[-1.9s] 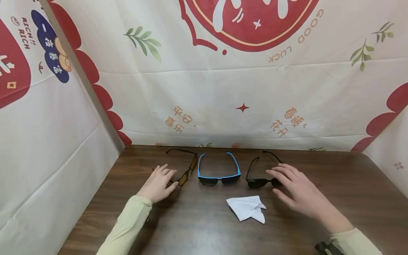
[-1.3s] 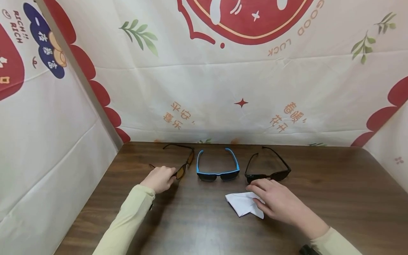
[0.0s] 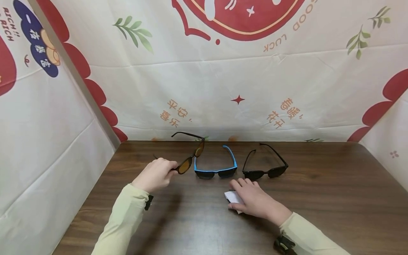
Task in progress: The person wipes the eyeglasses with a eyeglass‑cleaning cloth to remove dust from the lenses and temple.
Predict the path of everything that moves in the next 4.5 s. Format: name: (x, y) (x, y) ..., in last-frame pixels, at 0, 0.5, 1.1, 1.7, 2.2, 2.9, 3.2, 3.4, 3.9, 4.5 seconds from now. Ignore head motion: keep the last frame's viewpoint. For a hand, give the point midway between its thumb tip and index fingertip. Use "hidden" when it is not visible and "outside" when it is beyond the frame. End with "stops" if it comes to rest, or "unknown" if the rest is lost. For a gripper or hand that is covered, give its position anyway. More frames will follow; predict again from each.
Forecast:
amber-lens sunglasses: (192, 155) (205, 158) (217, 160) (231, 156) (236, 151) (234, 148) (233, 146) (235, 150) (231, 148) (232, 147)
white cleaning cloth: (235, 200) (233, 199) (239, 180) (240, 169) (233, 174) (232, 170) (238, 172) (241, 166) (237, 172) (234, 175)
left hand: (183, 174) (194, 176) (204, 178) (222, 177) (230, 172) (230, 170) (230, 170) (231, 173) (228, 172) (228, 170)
right hand: (235, 196) (239, 199) (242, 177) (243, 164) (234, 169) (235, 166) (240, 165) (243, 159) (239, 165) (235, 168)

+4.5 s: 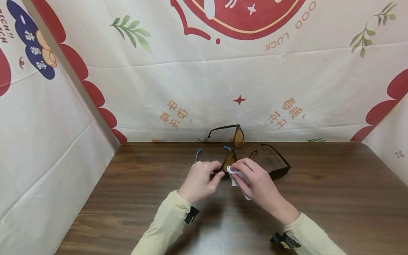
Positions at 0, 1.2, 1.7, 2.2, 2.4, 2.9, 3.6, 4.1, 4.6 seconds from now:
amber-lens sunglasses: (233, 149) (233, 154) (232, 158) (239, 167) (239, 166) (239, 163) (240, 162) (243, 170) (241, 168)
white cleaning cloth: (236, 178) (247, 181) (257, 174) (257, 168) (257, 167) (251, 171) (252, 172) (264, 159) (256, 175)
left hand: (230, 173) (227, 176) (226, 182) (230, 188) (230, 188) (230, 185) (230, 184) (231, 190) (230, 188)
right hand: (237, 171) (250, 167) (261, 160) (262, 154) (261, 153) (252, 159) (253, 161) (268, 150) (257, 165)

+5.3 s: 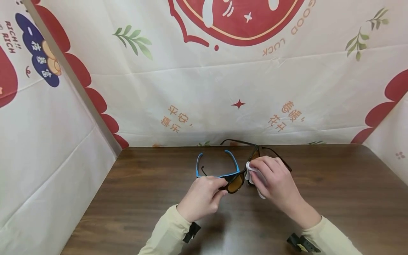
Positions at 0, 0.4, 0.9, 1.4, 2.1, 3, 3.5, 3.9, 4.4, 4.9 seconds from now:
amber-lens sunglasses: (244, 170) (244, 177) (245, 169) (246, 172) (238, 149) (230, 148) (230, 149) (235, 156) (240, 161) (238, 163)
white cleaning cloth: (254, 176) (265, 170) (257, 180) (263, 175) (259, 186) (243, 188) (236, 181) (235, 173) (231, 170) (229, 176)
left hand: (233, 191) (233, 197) (235, 190) (236, 191) (226, 164) (220, 162) (219, 168) (225, 175) (236, 184) (235, 186)
right hand: (257, 167) (269, 158) (260, 168) (268, 163) (261, 174) (245, 175) (240, 169) (240, 165) (236, 164) (238, 175)

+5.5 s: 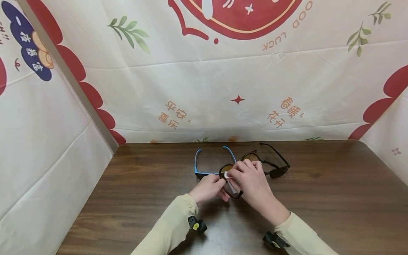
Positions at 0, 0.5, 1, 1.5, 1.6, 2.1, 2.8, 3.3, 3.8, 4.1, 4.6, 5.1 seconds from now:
amber-lens sunglasses: (239, 165) (242, 168) (243, 172) (244, 175) (244, 175) (244, 177) (241, 176) (241, 176) (241, 176) (242, 177) (242, 173) (243, 173)
white cleaning cloth: (230, 182) (232, 187) (235, 184) (237, 187) (237, 187) (238, 188) (244, 183) (254, 172) (249, 180) (253, 179) (256, 183) (255, 173)
left hand: (234, 185) (237, 186) (238, 189) (237, 192) (238, 192) (237, 193) (233, 191) (233, 194) (233, 196) (233, 196) (233, 191) (234, 192)
right hand: (235, 176) (233, 180) (239, 175) (244, 177) (243, 176) (244, 181) (249, 172) (263, 166) (254, 168) (259, 168) (257, 169) (259, 163)

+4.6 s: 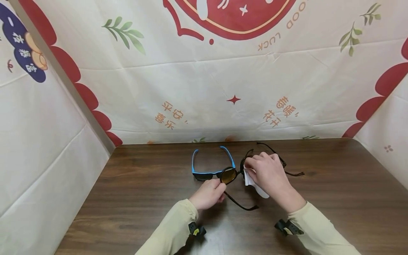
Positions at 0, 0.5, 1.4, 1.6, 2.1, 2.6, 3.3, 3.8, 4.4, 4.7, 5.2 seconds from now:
amber-lens sunglasses: (239, 173) (240, 173) (239, 170) (241, 172) (240, 169) (242, 170) (237, 166) (233, 158) (225, 152) (224, 151) (228, 155)
white cleaning cloth: (252, 182) (251, 173) (251, 175) (257, 184) (255, 170) (258, 175) (251, 163) (260, 160) (279, 159) (275, 167) (271, 167)
left hand: (230, 191) (231, 191) (231, 189) (231, 190) (230, 187) (231, 187) (232, 186) (226, 178) (221, 174) (220, 174) (224, 178)
right hand: (254, 168) (255, 162) (253, 164) (259, 170) (260, 156) (263, 163) (263, 152) (274, 148) (294, 147) (287, 155) (282, 154)

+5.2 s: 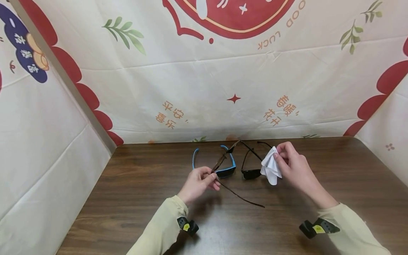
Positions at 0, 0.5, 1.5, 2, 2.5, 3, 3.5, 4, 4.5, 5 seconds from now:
amber-lens sunglasses: (228, 154) (237, 164) (224, 154) (213, 147) (216, 149) (223, 154) (233, 161) (235, 161) (216, 148) (209, 143)
white cleaning cloth: (271, 166) (262, 160) (264, 169) (270, 175) (263, 171) (259, 170) (256, 167) (254, 166) (261, 167) (258, 163)
left hand: (224, 177) (229, 185) (219, 174) (209, 168) (211, 171) (218, 176) (225, 185) (227, 184) (213, 171) (209, 166)
right hand: (282, 153) (275, 147) (276, 158) (276, 166) (271, 163) (267, 161) (262, 157) (262, 155) (270, 156) (267, 156)

